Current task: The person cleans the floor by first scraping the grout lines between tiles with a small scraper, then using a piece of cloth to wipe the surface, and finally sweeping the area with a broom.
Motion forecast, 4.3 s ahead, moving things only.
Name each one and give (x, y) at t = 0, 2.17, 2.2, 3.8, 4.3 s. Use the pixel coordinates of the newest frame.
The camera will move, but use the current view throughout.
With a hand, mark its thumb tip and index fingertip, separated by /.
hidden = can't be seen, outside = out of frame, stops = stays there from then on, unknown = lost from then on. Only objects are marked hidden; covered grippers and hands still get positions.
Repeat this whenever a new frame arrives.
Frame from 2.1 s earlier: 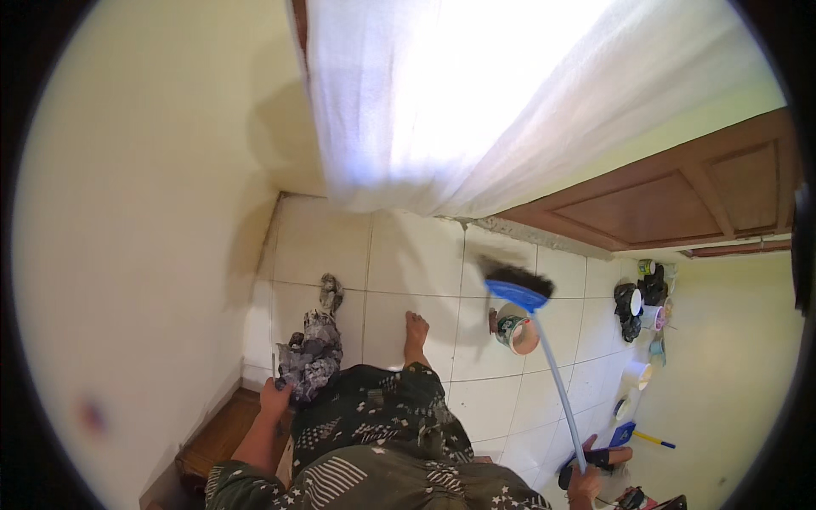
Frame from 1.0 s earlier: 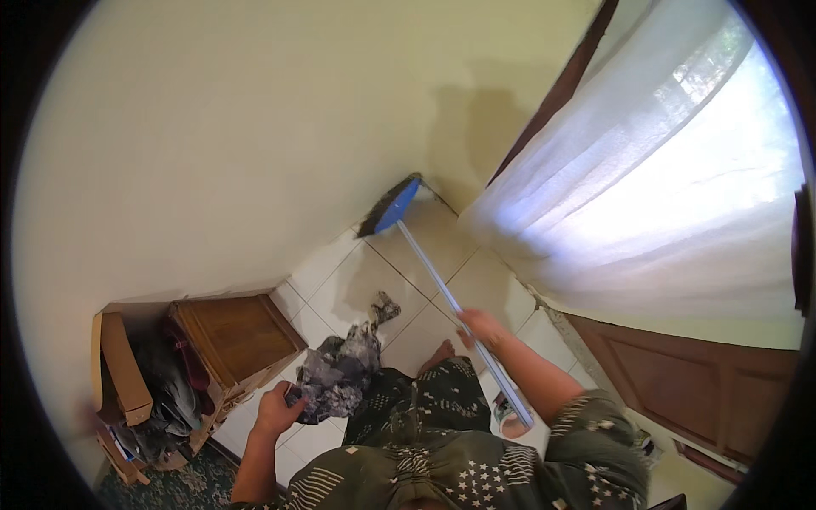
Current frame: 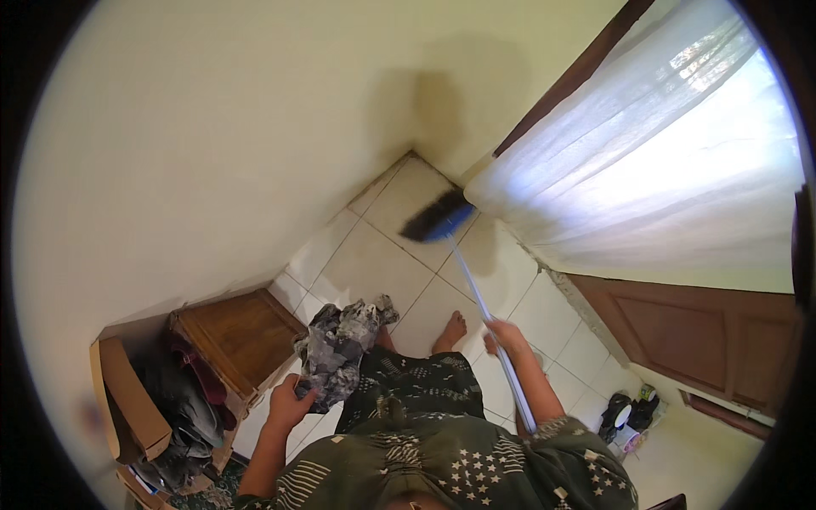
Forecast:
blue broom: (455, 246) (472, 269) (467, 267) (365, 271) (419, 277)
grey patterned cloth: (337, 352) (356, 363) (350, 364) (344, 378) (329, 371)
small metal scraper: hidden hidden hidden (280, 382) (297, 368)
left hand: (318, 392)/(301, 381) (327, 384)/(316, 371) (322, 385)/(311, 372) (308, 408)/(292, 395) (317, 393)/(304, 380)
right hand: (484, 322)/(486, 329) (487, 355)/(488, 357) (483, 344)/(484, 347) (406, 337)/(410, 338) (483, 381)/(477, 370)

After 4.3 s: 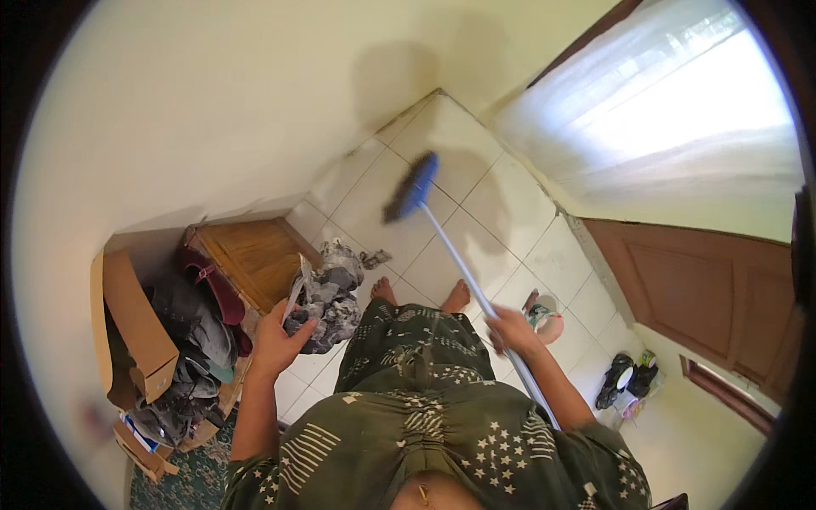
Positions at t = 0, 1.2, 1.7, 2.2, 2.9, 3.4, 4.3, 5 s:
blue broom: (425, 208) (333, 220) (445, 250) (396, 253) (368, 209) (507, 288) (502, 278) (476, 228)
grey patterned cloth: (326, 300) (321, 301) (328, 300) (324, 292) (333, 290) (346, 283) (350, 274) (341, 270)
small metal scraper: (293, 297) (285, 297) (293, 296) (281, 291) (290, 281) (304, 275) (301, 262) (299, 261)
left hand: (313, 324)/(300, 311) (301, 326)/(286, 313) (313, 321)/(300, 310) (296, 315)/(284, 304) (306, 308)/(294, 299) (322, 301)/(308, 292) (319, 289)/(307, 280) (316, 288)/(302, 277)
right hand: (488, 320)/(482, 310) (376, 287)/(377, 291) (493, 366)/(490, 356) (438, 339)/(440, 337) (403, 284)/(405, 287) (520, 383)/(519, 378) (504, 380)/(503, 370) (483, 331)/(483, 325)

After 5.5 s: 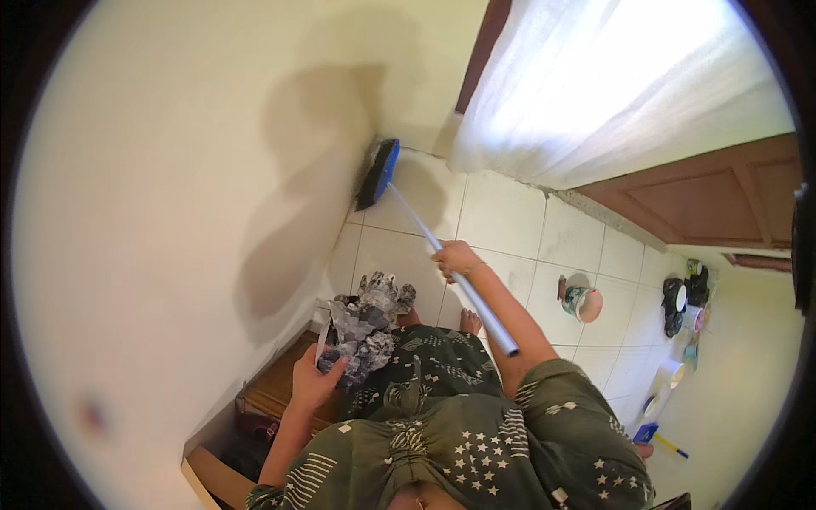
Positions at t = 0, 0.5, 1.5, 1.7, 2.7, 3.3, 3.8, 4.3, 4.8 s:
blue broom: (393, 189) (522, 272) (587, 250) (546, 270) (570, 282) (541, 292) (531, 255) (506, 293) (510, 305)
grey patterned cloth: (361, 331) (366, 332) (403, 339) (397, 338) (403, 337) (402, 338) (411, 340) (385, 342) (366, 346)
small metal scraper: (323, 338) (328, 330) (354, 330) (352, 333) (358, 329) (360, 333) (367, 329) (342, 333) (334, 338)
left hand: (345, 361)/(330, 352) (346, 352)/(332, 342) (368, 360)/(356, 350) (366, 362)/(353, 351) (371, 361)/(356, 354) (372, 363)/(357, 354) (378, 363)/(364, 352) (352, 365)/(341, 356) (346, 363)/(337, 352)
right hand: (432, 257)/(437, 260) (542, 352)/(545, 355) (586, 296)/(583, 300) (550, 343)/(548, 348) (560, 365)/(556, 369) (535, 384)/(532, 386) (522, 340)/(521, 341) (511, 401)/(507, 403) (510, 379)/(509, 383)

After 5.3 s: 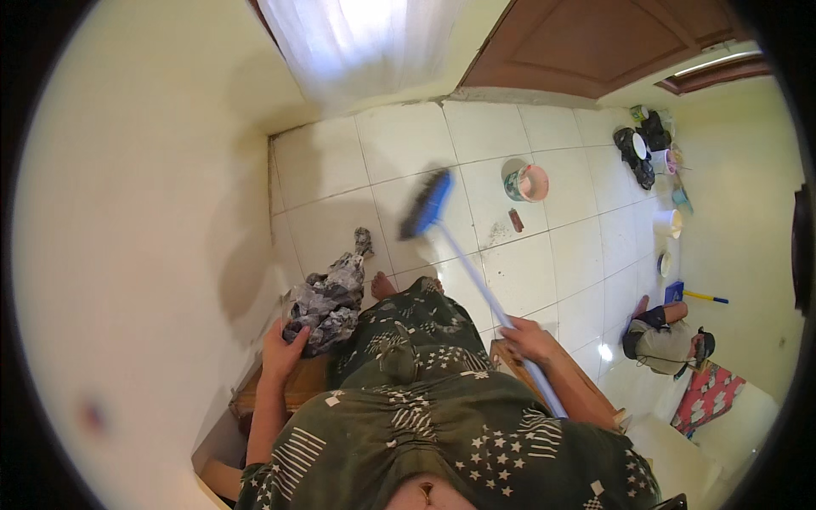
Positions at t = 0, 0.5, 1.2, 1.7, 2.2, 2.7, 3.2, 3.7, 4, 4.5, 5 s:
blue broom: (441, 227) (434, 230) (379, 167) (494, 258) (364, 232) (502, 281) (342, 249) (475, 262) (422, 220) (455, 212) (534, 266)
right hand: (501, 329)/(497, 325) (481, 302)/(483, 308) (425, 223)/(430, 228) (528, 333)/(529, 339) (418, 285)/(417, 287) (531, 359)/(534, 355) (390, 285)/(391, 286) (516, 331)/(516, 334) (479, 319)/(476, 312) (497, 286)/(501, 289) (559, 350)/(559, 344)

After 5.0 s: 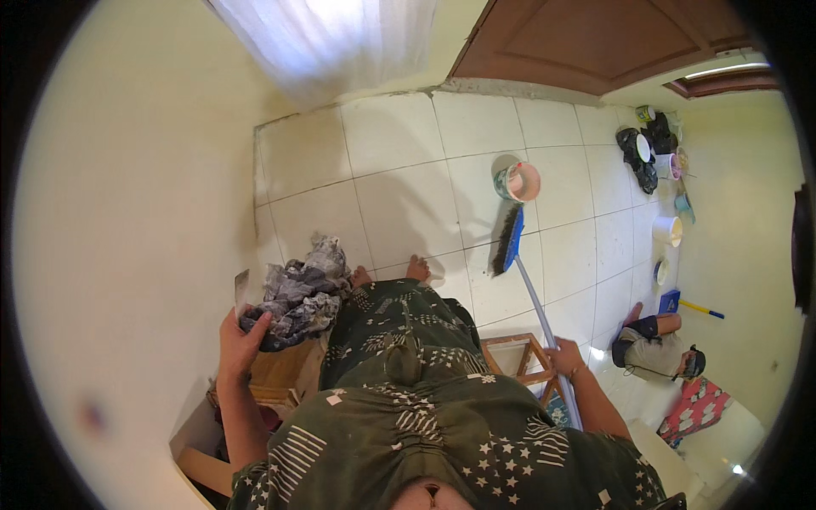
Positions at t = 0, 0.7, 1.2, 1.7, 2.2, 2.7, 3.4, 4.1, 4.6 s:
blue broom: (520, 264) (527, 270) (413, 238) (369, 167) (254, 177) (283, 168) (374, 192) (336, 234) (344, 222)
grey patterned cloth: (300, 297) (300, 299) (297, 301) (281, 307) (291, 289) (323, 320) (328, 357) (339, 372) (326, 391)
small metal scraper: (241, 289) (244, 296) (238, 298) (237, 317) (245, 336) (283, 361) (319, 415) (338, 441) (305, 477)
left hand: (265, 316)/(258, 314) (270, 323)/(260, 321) (270, 325)/(258, 321) (279, 344)/(266, 339) (295, 337)/(277, 351) (327, 360)/(317, 377) (356, 397)/(352, 411) (368, 419)/(368, 431) (336, 458)/(336, 470)
right hand: (543, 355)/(543, 348) (562, 353)/(562, 352) (490, 318)/(486, 311) (503, 262)/(494, 260) (351, 194)/(366, 194) (463, 133)/(430, 125) (488, 105)/(455, 112) (452, 141)/(432, 143) (459, 145)/(429, 151)

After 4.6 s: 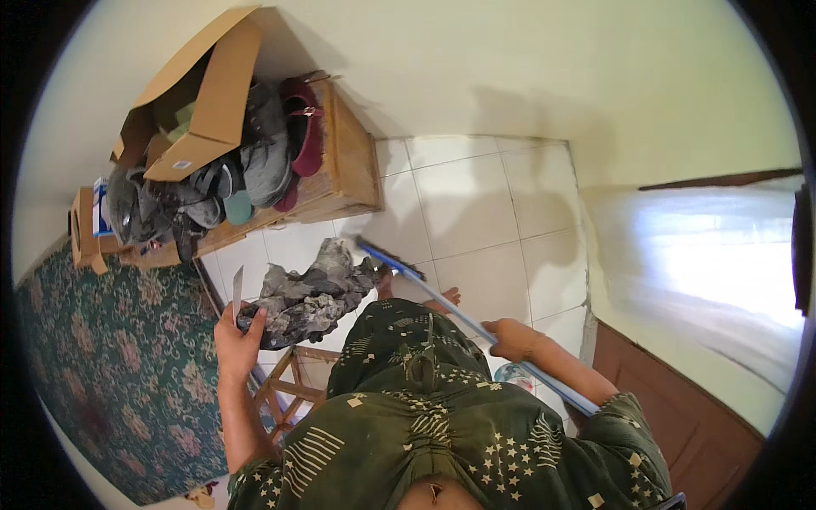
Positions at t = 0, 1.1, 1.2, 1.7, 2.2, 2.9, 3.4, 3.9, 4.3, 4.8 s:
blue broom: (422, 283) (513, 245) (519, 208) (485, 343) (456, 238) (399, 326) (433, 415) (489, 338) (501, 412) (495, 440)
grey patterned cloth: (306, 298) (414, 229) (415, 226) (407, 213) (421, 203) (426, 216) (443, 232) (461, 265) (489, 319) (477, 305)
small metal scraper: (237, 288) (386, 183) (393, 174) (403, 161) (410, 132) (428, 144) (449, 168) (479, 187) (515, 245) (498, 238)
small pink and teal bucket: (515, 377) (515, 377) (515, 377) (515, 377) (515, 377) (515, 377) (515, 377) (515, 377) (547, 438) (534, 455)
left hand: (260, 311)/(247, 310) (380, 219)/(374, 211) (387, 211)/(381, 202) (395, 200)/(390, 192) (399, 176)/(394, 165) (415, 187)/(414, 173) (432, 208)/(431, 196) (454, 237)/(456, 224) (487, 288)/(483, 274) (467, 281)/(468, 267)
right hand: (493, 351)/(486, 331) (460, 350)/(458, 345) (480, 296)/(479, 298) (420, 409)/(419, 414) (399, 318)/(400, 312) (320, 408)/(336, 402) (367, 445)/(370, 446) (412, 402)/(422, 392) (441, 453)/(440, 454) (445, 467)/(443, 470)

